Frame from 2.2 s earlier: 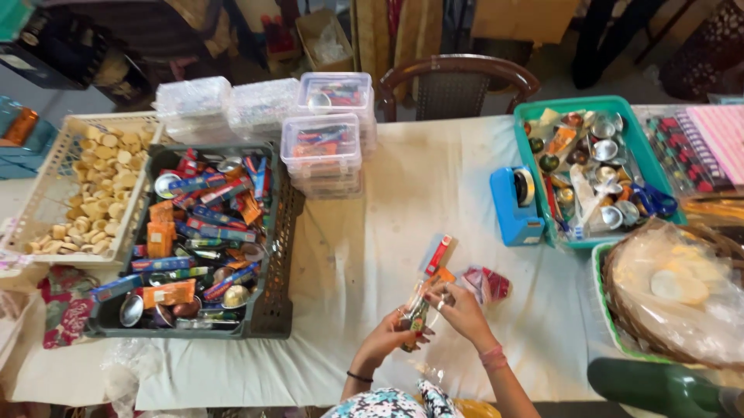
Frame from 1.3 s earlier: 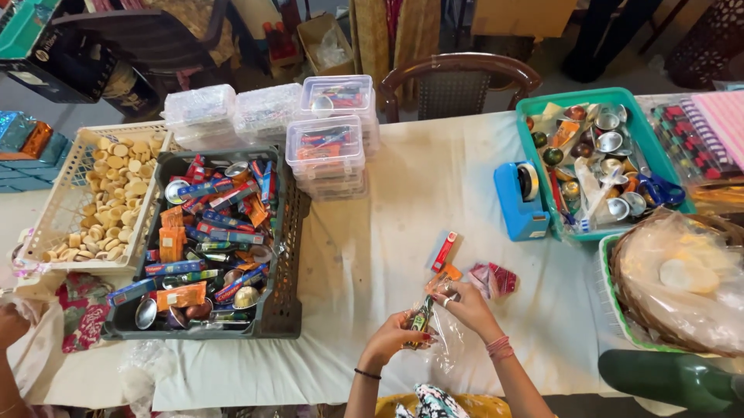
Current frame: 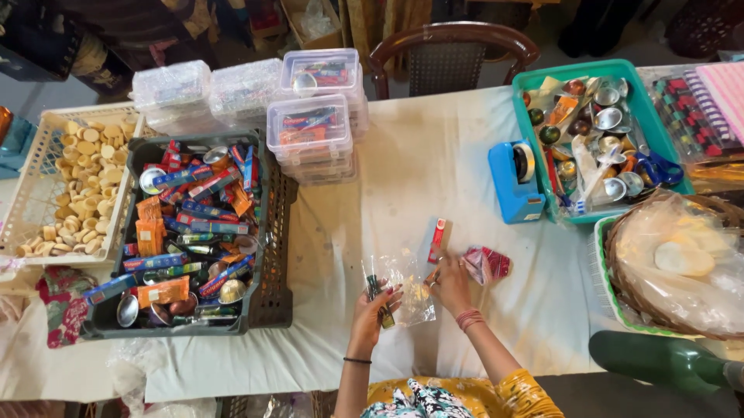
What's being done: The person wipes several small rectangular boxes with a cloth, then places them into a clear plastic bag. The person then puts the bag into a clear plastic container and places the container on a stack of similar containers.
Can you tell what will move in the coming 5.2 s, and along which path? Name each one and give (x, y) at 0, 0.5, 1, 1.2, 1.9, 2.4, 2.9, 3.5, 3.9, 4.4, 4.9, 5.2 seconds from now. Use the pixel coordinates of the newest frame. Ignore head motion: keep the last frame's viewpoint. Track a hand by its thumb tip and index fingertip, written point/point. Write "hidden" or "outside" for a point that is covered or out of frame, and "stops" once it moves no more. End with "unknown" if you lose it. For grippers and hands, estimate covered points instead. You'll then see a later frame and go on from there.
small dark green bottle: (379, 301) (376, 301) (382, 302) (381, 303) (383, 306) (384, 303) (384, 300) (403, 313) (395, 309) (385, 306) (394, 306) (395, 310)
red and blue toothpaste box: (438, 240) (438, 240) (438, 240) (438, 245) (446, 250) (448, 243) (430, 250) (417, 276) (409, 311) (399, 304) (408, 308) (409, 310)
orange sachet: (432, 279) (449, 289) (449, 289) (449, 289) (449, 289) (449, 289) (449, 289) (449, 289) (449, 289) (450, 278) (446, 253) (433, 266)
clear plastic bag: (402, 290) (399, 289) (404, 293) (403, 290) (399, 293) (402, 295) (404, 292) (431, 321) (426, 307) (409, 295) (418, 297) (419, 303)
left hand: (386, 292)/(384, 282) (380, 288)/(381, 281) (384, 288)/(379, 273) (384, 287)/(386, 280) (388, 289)/(391, 285) (397, 292)/(396, 290) (397, 291)/(397, 287) (414, 297)/(422, 294) (407, 293)/(413, 286) (395, 289)/(399, 281) (410, 297)/(412, 287) (413, 301)/(417, 288)
right hand: (427, 280)/(430, 247) (442, 259)/(453, 242) (434, 280)/(429, 254) (438, 273)/(439, 260) (450, 260)/(450, 246) (464, 240)/(464, 236) (439, 249)/(443, 233) (419, 264)/(422, 247) (427, 277)/(413, 270) (452, 283)/(451, 277) (464, 247)/(462, 233) (445, 255)/(440, 242)

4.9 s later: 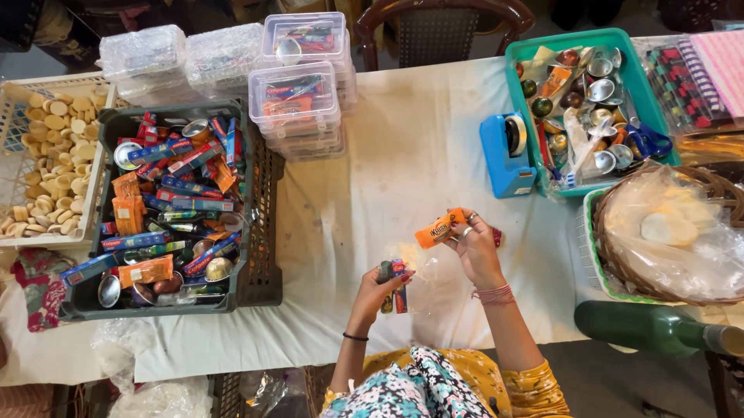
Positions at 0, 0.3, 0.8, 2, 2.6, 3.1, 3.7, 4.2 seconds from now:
small dark green bottle: (386, 286) (387, 289) (384, 285) (364, 287) (371, 286) (375, 283) (371, 280) (366, 275)
red and blue toothpaste box: (400, 287) (401, 289) (398, 285) (377, 286) (384, 287) (388, 285) (385, 279) (379, 276)
orange sachet: (441, 229) (426, 243) (411, 279) (391, 303) (399, 305) (402, 301) (400, 291) (397, 284)
clear plastic bag: (410, 276) (411, 282) (406, 281) (380, 277) (389, 279) (394, 276) (392, 272) (387, 268)
left hand: (402, 276)/(404, 267) (405, 280)/(409, 268) (397, 279)/(401, 267) (349, 281)/(365, 274) (357, 284)/(372, 281) (361, 283)/(376, 278) (356, 279)/(371, 273) (378, 283)/(379, 273)
right hand: (457, 225)/(455, 211) (437, 234)/(432, 221) (424, 261)/(419, 259) (408, 293)/(401, 285) (410, 293)/(405, 291) (412, 295)/(409, 288) (417, 299)/(410, 282) (410, 288)/(405, 280)

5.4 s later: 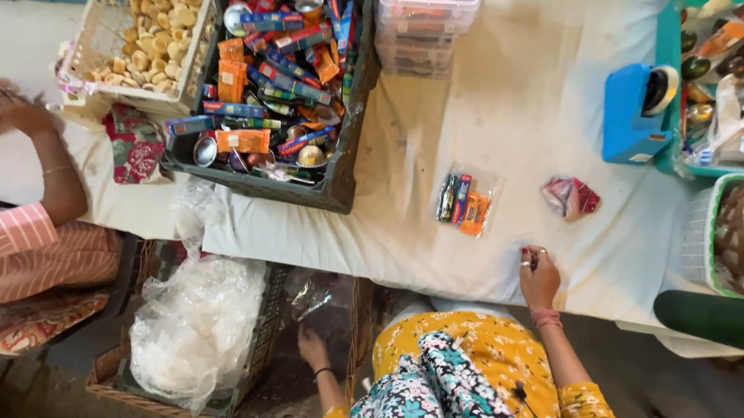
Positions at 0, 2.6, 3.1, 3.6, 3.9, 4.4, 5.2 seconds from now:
clear plastic lidded container: hidden hidden hidden hidden hidden (433, 211) (454, 238)
right hand: (526, 252)/(528, 251) (531, 256)/(533, 246) (532, 258)/(534, 249) (519, 263)/(525, 256) (511, 262)/(516, 258) (504, 261)/(496, 254) (479, 276)/(487, 242)

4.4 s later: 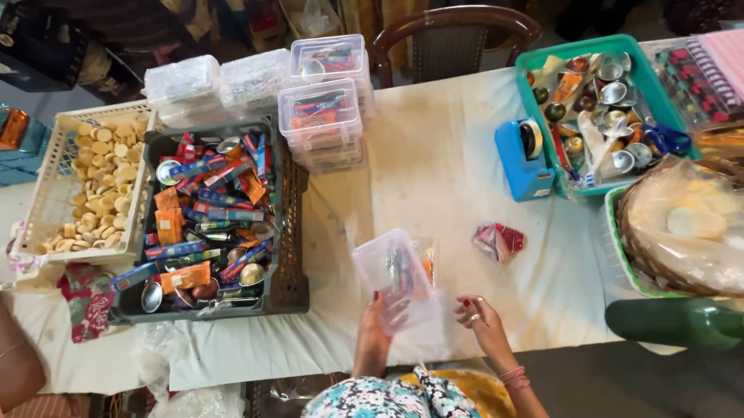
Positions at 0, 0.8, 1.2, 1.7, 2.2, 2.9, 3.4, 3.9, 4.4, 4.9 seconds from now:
small dark green bottle: (394, 269) (394, 269) (394, 269) (394, 269) (397, 270) (423, 242) (407, 258) (400, 269) stops
red and blue toothpaste box: (406, 269) (406, 269) (406, 269) (406, 269) (407, 270) (433, 246) (416, 260) (407, 274) stops
orange sachet: (425, 273) (425, 273) (425, 273) (425, 273) (424, 280) (441, 265) (422, 277) (415, 288) stops
clear plastic bag: (415, 265) (415, 265) (415, 265) (415, 265) (416, 271) (441, 254) (422, 268) (413, 278) stops
clear plastic lidded container: (394, 279) (413, 300) (434, 317) (459, 325) (371, 306) (406, 268) (409, 275) (413, 280) stops
left hand: (377, 300)/(389, 290) (397, 313)/(365, 268) (421, 346)/(376, 287) (425, 359)/(413, 313) (356, 333)/(325, 299) (393, 276)/(371, 260) (401, 275)/(383, 263) (396, 287)/(372, 266) (404, 300)/(396, 275) (401, 299)/(399, 281)
right hand: (469, 307)/(462, 301) (440, 329)/(437, 297) (455, 295)/(450, 284) (439, 243)/(438, 244) (433, 261)/(437, 254) (466, 251)/(459, 245) (443, 266)/(438, 261) (441, 278)/(444, 273) (432, 292)/(435, 286) (435, 284)/(432, 266)

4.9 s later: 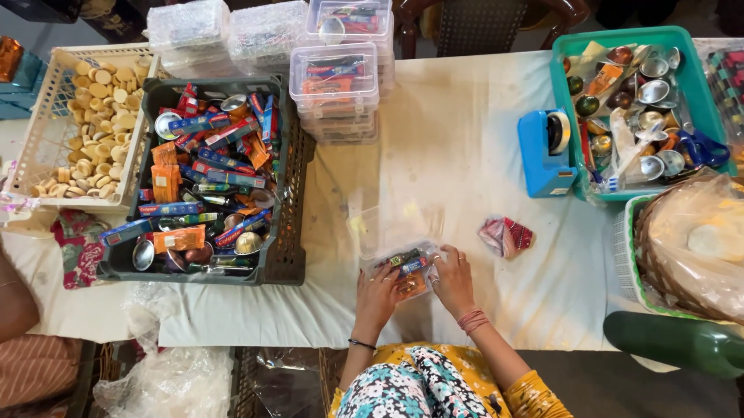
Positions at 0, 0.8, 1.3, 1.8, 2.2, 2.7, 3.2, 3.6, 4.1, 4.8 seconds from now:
small dark green bottle: (402, 257) (415, 242) (416, 242) (421, 226) (394, 215) (339, 166) hidden hidden hidden hidden
red and blue toothpaste box: (410, 265) (418, 253) (419, 251) (421, 237) (395, 224) (339, 173) hidden hidden hidden hidden
orange sachet: (410, 284) (417, 269) (417, 268) (410, 252) (386, 237) (336, 183) hidden hidden hidden hidden
clear plastic bag: (410, 272) (421, 259) (421, 258) (421, 242) (394, 227) (339, 173) hidden hidden hidden hidden
clear plastic lidded container: (407, 273) (422, 258) (422, 256) (423, 243) (396, 226) (341, 174) (337, 169) stops
left hand: (396, 287)/(397, 269) (402, 262)/(384, 236) (407, 271)/(382, 241) (406, 268)/(402, 260) (374, 241)/(373, 237) (336, 190)/(331, 195) (386, 231)/(372, 211) (405, 237)/(393, 216) (450, 233)/(446, 202) (266, 177)/(265, 171)
right hand: (433, 276)/(432, 258) (475, 258)/(460, 261) (457, 268)/(455, 266) (460, 267)/(457, 261) (466, 263)/(451, 267) (466, 270)/(453, 270) (426, 287)/(437, 262) (376, 378)/(358, 373) unknown

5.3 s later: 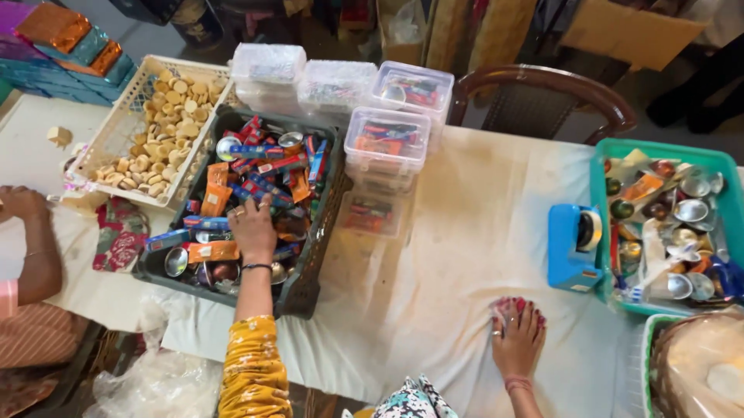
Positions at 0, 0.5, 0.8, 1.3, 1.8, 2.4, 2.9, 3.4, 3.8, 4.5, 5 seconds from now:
red and pink patterned cloth: (515, 313) (517, 314) (518, 314) (520, 315) (524, 319) (522, 318) (528, 317) (472, 310) (488, 327) (480, 316) (482, 322)
small dark green bottle: hidden hidden (273, 186) (287, 213) (304, 246) (400, 291) (407, 288) (460, 328) (477, 349) (469, 338) (470, 340)
red and blue toothpaste box: hidden hidden hidden hidden (306, 230) (395, 276) (407, 279) (413, 289) stops
orange sachet: (299, 185) (299, 185) (299, 185) (325, 205) (359, 233) (424, 296) (431, 295) (429, 301) stops
left hand: (265, 214)/(268, 195) (272, 220)/(273, 209) (281, 198)/(263, 196) (301, 198)/(300, 181) (342, 246)/(331, 237) (410, 300)/(396, 284) (425, 301)/(411, 291) (460, 342)/(464, 321) (472, 353)/(467, 369) (463, 356)/(456, 343) (471, 364)/(454, 356)
right hand: (497, 320)/(515, 301) (498, 318)/(515, 300) (499, 319)/(516, 302) (499, 322)/(517, 302) (506, 323)/(520, 304) (505, 320)/(518, 303) (514, 319)/(522, 303) (474, 312)/(469, 300) (498, 311)/(493, 316) (497, 309)/(482, 301) (491, 313)/(490, 299)

